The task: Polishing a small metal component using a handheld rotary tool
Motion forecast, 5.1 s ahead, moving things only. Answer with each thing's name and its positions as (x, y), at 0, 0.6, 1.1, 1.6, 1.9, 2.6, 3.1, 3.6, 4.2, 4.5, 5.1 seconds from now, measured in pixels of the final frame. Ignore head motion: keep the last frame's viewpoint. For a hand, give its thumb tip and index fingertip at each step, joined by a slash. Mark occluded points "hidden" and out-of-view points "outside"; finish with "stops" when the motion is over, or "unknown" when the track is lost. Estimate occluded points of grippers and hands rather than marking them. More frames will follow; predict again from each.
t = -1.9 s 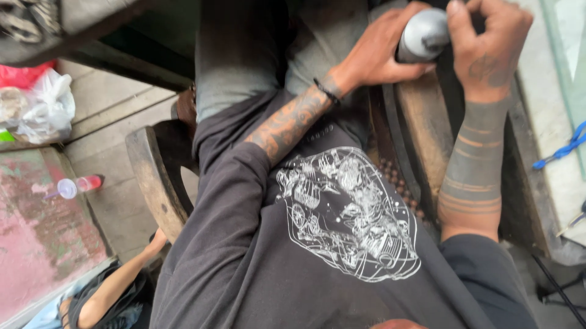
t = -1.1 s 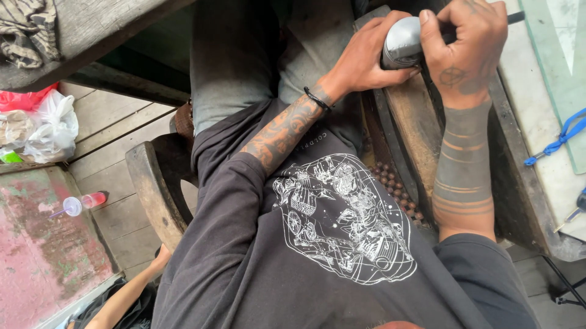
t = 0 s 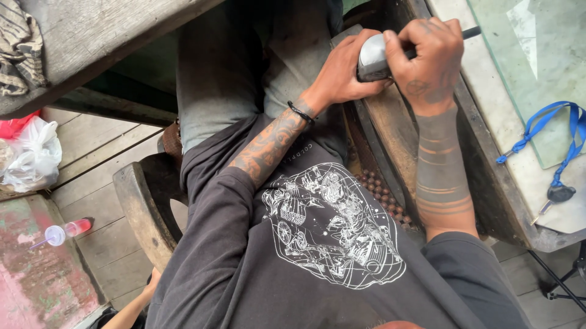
slim dark metal file: (417, 50) (432, 45) (417, 51) (443, 41) (425, 47) (411, 53) (425, 47) (432, 45) (421, 47) stops
right hand: (386, 31)/(405, 50) (405, 21)/(420, 43) (390, 31)/(407, 50) (420, 15)/(433, 40) (397, 27)/(415, 46) (383, 37)/(403, 54) (399, 26)/(416, 48) (408, 24)/(423, 46) (394, 29)/(412, 48) stops

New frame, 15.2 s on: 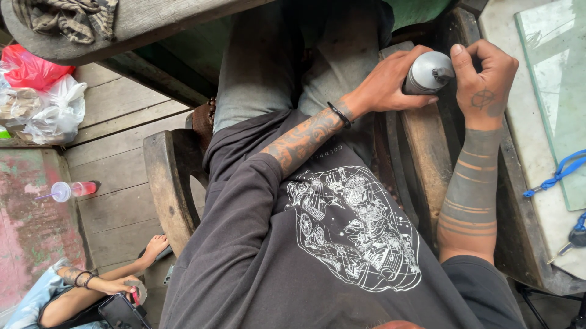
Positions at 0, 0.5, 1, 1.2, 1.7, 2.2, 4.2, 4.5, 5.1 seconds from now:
gray dome-topped cylindrical metal piece: (428, 72) (428, 73) (428, 73) (429, 73) (426, 74) (424, 74) hidden (414, 85) (419, 92)
slim dark metal file: (476, 68) (475, 68) (477, 69) (480, 68) (473, 69) (468, 70) hidden (430, 85) (434, 87)
left hand: (436, 98)/(434, 59) (436, 99)/(434, 60) (435, 98)/(434, 60) (436, 98)/(434, 60) (435, 99)/(433, 63) (434, 102)/(432, 63) (424, 191)/(440, 197) (325, 122)/(337, 129) (419, 206)/(447, 221)
right hand: (457, 45)/(466, 72) (455, 46)/(465, 71) (458, 46)/(467, 71) (462, 45)/(471, 70) (454, 48)/(465, 69) (448, 51)/(457, 59) unknown

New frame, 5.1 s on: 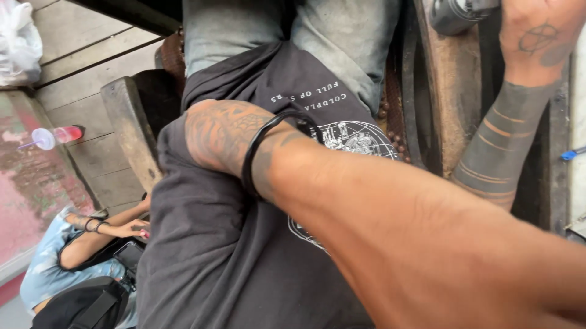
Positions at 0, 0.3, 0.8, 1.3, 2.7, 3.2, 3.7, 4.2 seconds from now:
gray dome-topped cylindrical metal piece: (458, 13) (456, 15) outside (421, 15) (307, 105) (307, 113) (313, 101) (314, 96)
slim dark metal file: (481, 5) (482, 6) outside outside (361, 66) (345, 88) (345, 76) (359, 58)
left hand: (467, 250)/(502, 261) (471, 266)/(508, 280) (421, 46)/outside (418, 56)/outside (309, 135)/(317, 83) (312, 138)/(322, 92) (321, 131)/(325, 78) (320, 127)/(321, 75)
right hand: outside/(448, 5) outside/(437, 6) outside outside (317, 65)/(331, 66) (304, 87)/(324, 90) (307, 70)/(328, 74) (326, 52)/(344, 56)

